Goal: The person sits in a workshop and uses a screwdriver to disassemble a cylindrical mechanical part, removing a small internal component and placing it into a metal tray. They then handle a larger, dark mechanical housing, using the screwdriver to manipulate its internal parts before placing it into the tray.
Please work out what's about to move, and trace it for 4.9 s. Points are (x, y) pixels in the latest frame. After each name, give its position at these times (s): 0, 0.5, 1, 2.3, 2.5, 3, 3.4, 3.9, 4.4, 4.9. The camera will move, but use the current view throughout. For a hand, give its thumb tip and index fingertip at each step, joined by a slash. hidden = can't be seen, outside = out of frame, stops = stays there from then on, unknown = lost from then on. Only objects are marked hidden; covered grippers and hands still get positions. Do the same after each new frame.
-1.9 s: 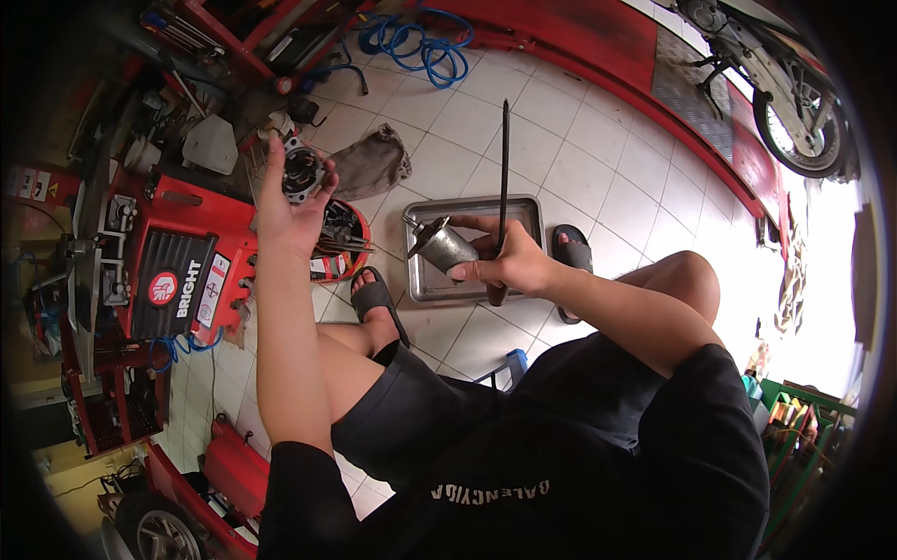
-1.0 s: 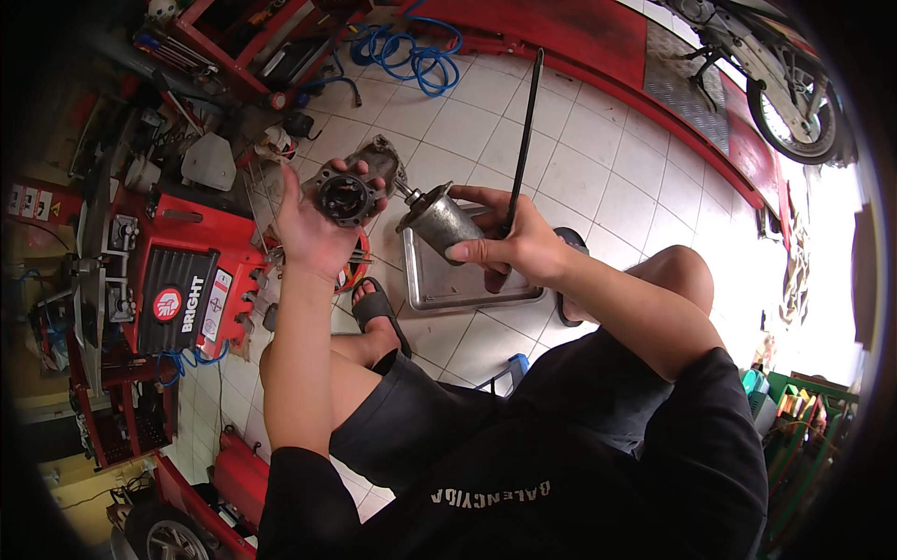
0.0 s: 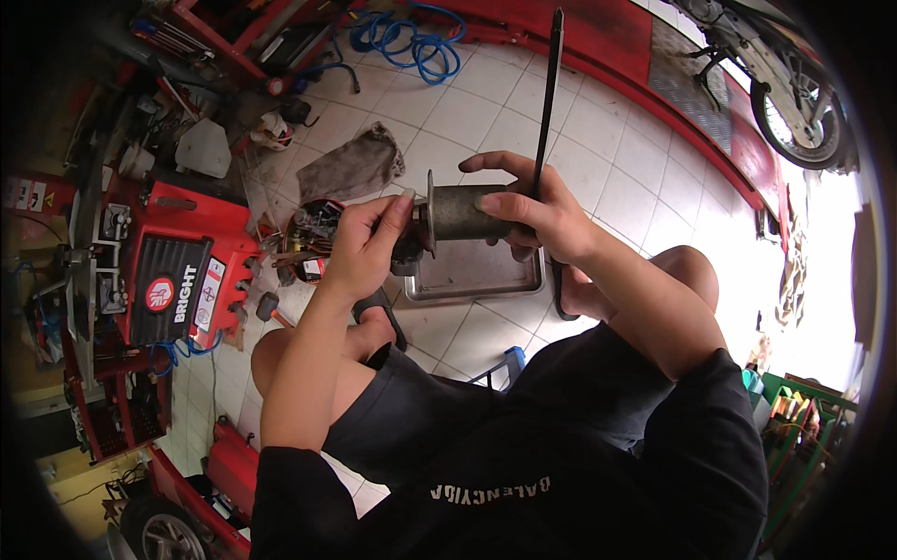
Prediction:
long screwdriver with red handle: (541, 151) (559, 139) (567, 147) (529, 152) (538, 143) (521, 154) (492, 156) (492, 163) (464, 185) (485, 238)
cylindrical metal motor casing: (465, 213) (467, 213) (457, 220) (461, 226) (465, 232) (470, 247) (457, 233) (469, 244) (463, 281) (475, 316)
dark round motor end housing: (404, 253) (400, 257) (387, 265) (404, 295) (408, 303) (429, 338) (407, 325) (413, 338) (401, 374) (420, 401)
small motor armature with shaft: (419, 213) (418, 214) (405, 224) (419, 237) (420, 247) (434, 266) (420, 255) hidden hidden hidden
left hand: (407, 198)/(417, 225) (408, 202)/(417, 235) (396, 211)/(410, 237) (400, 219)/(427, 260) (397, 227)/(444, 263) (409, 250)/(409, 305) (397, 242)/(392, 291) (406, 253)/(404, 299) (380, 287)/(388, 332) (415, 335)/(440, 375)
right hand: (486, 209)/(470, 173) (491, 215)/(468, 163) (482, 231)/(459, 179) (470, 222)/(452, 193) (474, 225)/(456, 198) (478, 219)/(463, 211) (461, 199)/(461, 214) (471, 221)/(467, 228) (473, 266)/(460, 259) (489, 312)/(475, 296)

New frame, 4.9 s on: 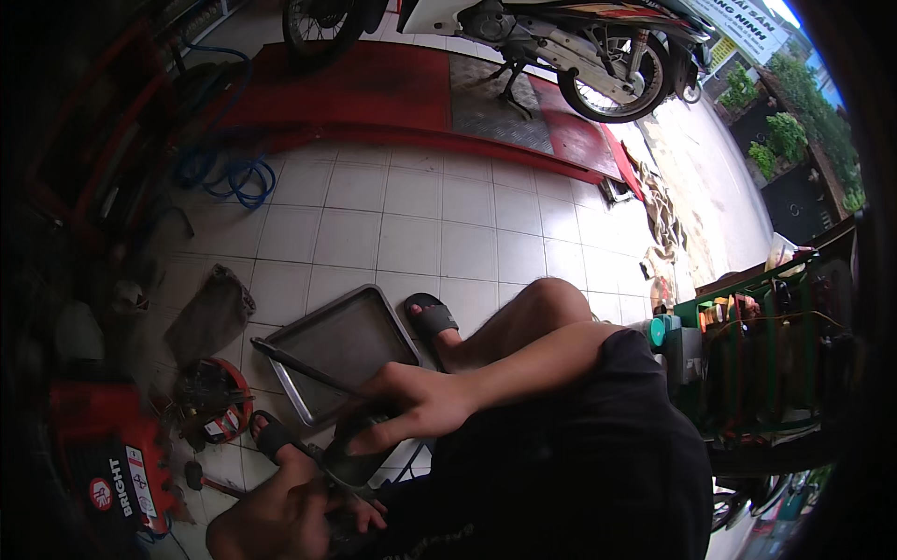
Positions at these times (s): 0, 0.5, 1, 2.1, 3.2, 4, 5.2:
long screwdriver with red handle: (329, 381) (409, 362) (363, 333) (430, 353) (414, 356) (355, 329) (345, 328)
cylindrical metal motor casing: (353, 451) (362, 444) (349, 432) (368, 424) (364, 409) (321, 377) (326, 410)
dark round motor end housing: (350, 532) (346, 527) (334, 509) (346, 510) (339, 495) (291, 466) (309, 488)
small motor armature with shaft: hidden (352, 467) (328, 458) (368, 433) (349, 423) (286, 394) (285, 449)
left hand: (314, 485)/(355, 504) (315, 470)/(362, 497) (297, 447)/(333, 483) (313, 455)/(351, 475) (309, 437)/(341, 463) (313, 441)/(270, 407) (283, 441)/(298, 455)
right hand: (361, 447)/(347, 431) (374, 442)/(349, 424) (347, 422)/(341, 416) (377, 426)/(355, 399) (371, 410)/(343, 384) (333, 342)/(315, 379) (320, 381)/(313, 393)

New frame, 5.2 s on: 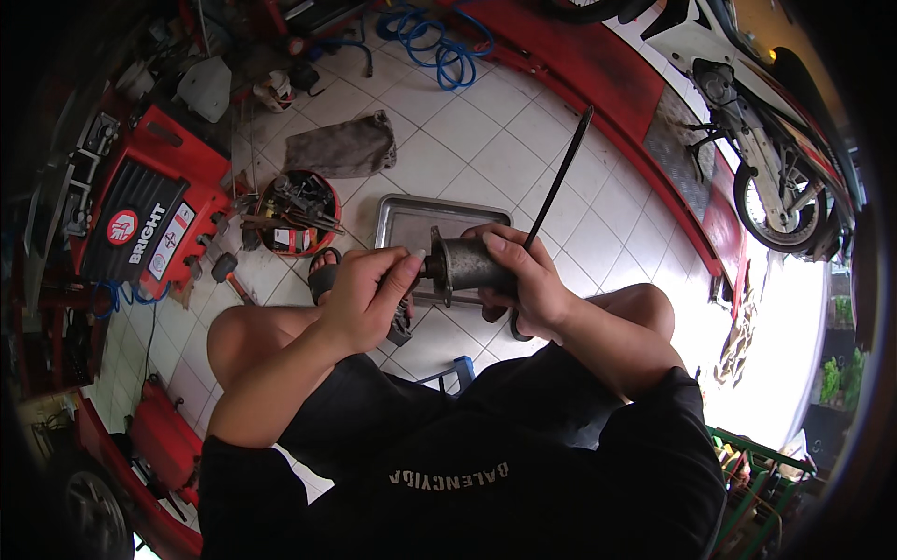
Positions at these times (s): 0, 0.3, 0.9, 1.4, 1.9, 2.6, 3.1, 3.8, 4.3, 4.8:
long screwdriver with red handle: (544, 210) (550, 222) (568, 216) (684, 196) (596, 176) (596, 176) (584, 173) (578, 166) (496, 184) (467, 239)
cylindrical metal motor casing: (471, 265) (476, 264) (473, 252) (615, 179) (575, 181) (596, 161) (580, 155) (561, 181) (468, 208) (466, 251)
dark round motor end housing: (399, 322) (392, 326) (401, 308) (266, 271) (361, 278) (390, 259) (384, 276) (375, 224) (348, 200) (313, 152)
small motor armature with shaft: (430, 266) (432, 274) (431, 265) (244, 204) hidden hidden (394, 249) (440, 253) stops
left hand: (418, 262)/(411, 287) (418, 266)/(407, 289) (413, 257)/(402, 279) (244, 219)/(259, 239) (361, 263)/(347, 273) (377, 238)/(383, 243) (374, 255)/(386, 260) (365, 187)/(384, 201) (317, 155)/(352, 156) (267, 116)/(301, 108)
right hand: (493, 235)/(464, 245) (490, 248)/(471, 249) (487, 247)/(475, 242) (657, 179)/(616, 172) (569, 160)/(544, 182) (568, 154)/(546, 188) (557, 153)/(534, 188) (545, 153)/(526, 183) (473, 192)/(476, 213) (466, 249)/(486, 251)

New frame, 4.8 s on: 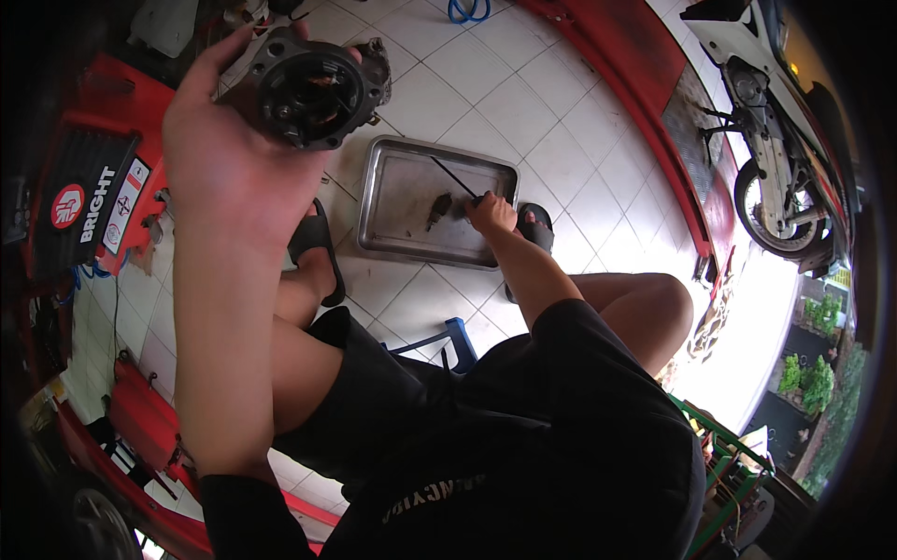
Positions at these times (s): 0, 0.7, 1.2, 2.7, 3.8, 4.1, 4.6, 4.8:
long screwdriver with red handle: (467, 190) (474, 214) (564, 95) (479, 161) (467, 164) (461, 167) (488, 191) (482, 168)
dark round motor end housing: (311, 92) (336, 55) (415, 35) (331, 49) (321, 70) (310, 67) (307, 48) (304, 49)
left hand: (239, 37)/(294, 25) (261, 18)/outside outside outside (314, 20)/(317, 16) (302, 20)/(305, 19) (351, 29)/(324, 25) (347, 31)/(318, 29)
right hand: (466, 202)/(485, 204) (467, 234)/(486, 231) (551, 124)/(544, 103) (548, 228)/(502, 214) (535, 238)/(504, 214) (529, 243)/(501, 214) (537, 248)/(496, 224) (528, 233)/(514, 183)

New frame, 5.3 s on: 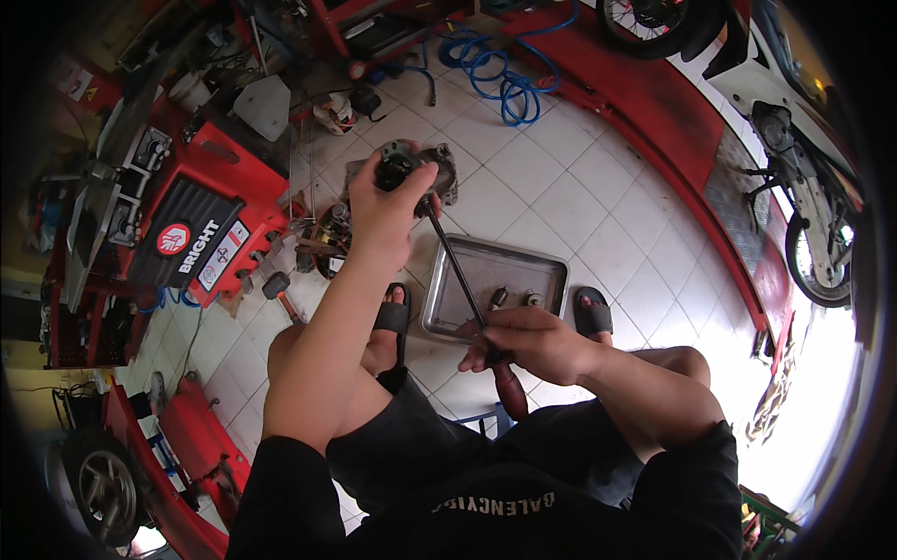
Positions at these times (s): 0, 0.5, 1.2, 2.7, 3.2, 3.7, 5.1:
long screwdriver with red handle: (471, 300) (479, 310) (501, 307) (507, 303) (530, 294) (548, 274) (514, 320)
dark round motor end housing: (398, 168) (409, 173) (427, 185) (438, 198) (449, 207) (484, 233) (436, 174)
left hand: (431, 169)/(416, 151) (443, 180)/(428, 157) (464, 189)/(451, 163) (479, 200)/(460, 182) (488, 206)/(470, 189) (509, 236)/(500, 207) (408, 141)/(411, 152)
right hand: (489, 338)/(465, 337) (478, 357)/(474, 347) (490, 331)/(490, 333) (500, 295)/(486, 319) (506, 283)/(492, 301) (503, 279)/(510, 285) (487, 301)/(494, 309)

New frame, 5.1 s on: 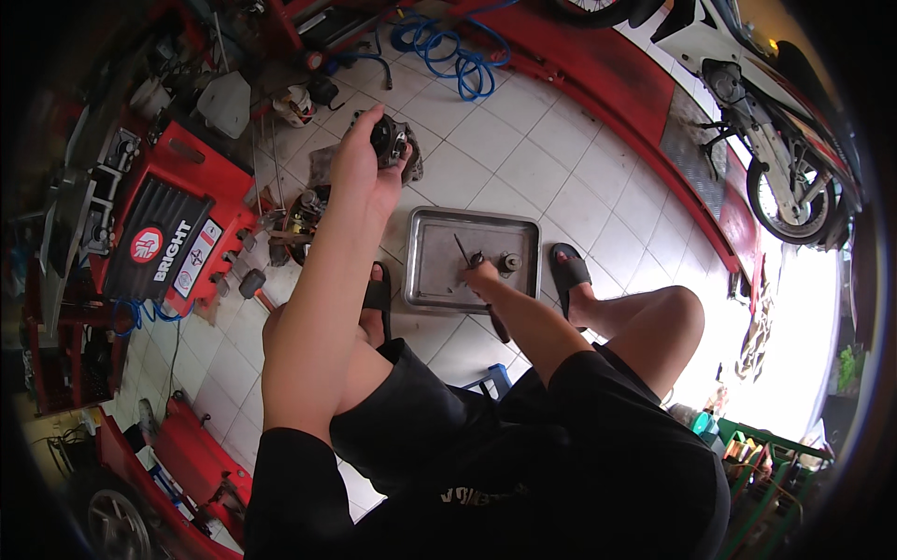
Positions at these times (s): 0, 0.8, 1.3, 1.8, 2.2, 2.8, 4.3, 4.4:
long screwdriver with red handle: (478, 284) (539, 211) (440, 294) (377, 337) (427, 229) (453, 214) (441, 276) (439, 286)
dark round motor end housing: (388, 141) (345, 149) (343, 156) (265, 195) (270, 185) (310, 157) (318, 203) (314, 215)
left hand: (360, 114)/(362, 126) (321, 124)/(339, 130) (326, 126)/(336, 135) (250, 165)/(259, 173) (250, 156)/(258, 161) (288, 128)/(296, 134) (307, 171)/(319, 172) (304, 183)/(316, 184)
right hand: (448, 271)/(456, 278) (502, 205)/(510, 221) (457, 283)/(447, 303) (369, 339)/(366, 335) (408, 180)/(404, 174) (460, 225)/(454, 246) (474, 295)/(475, 316) (474, 303)/(475, 319)

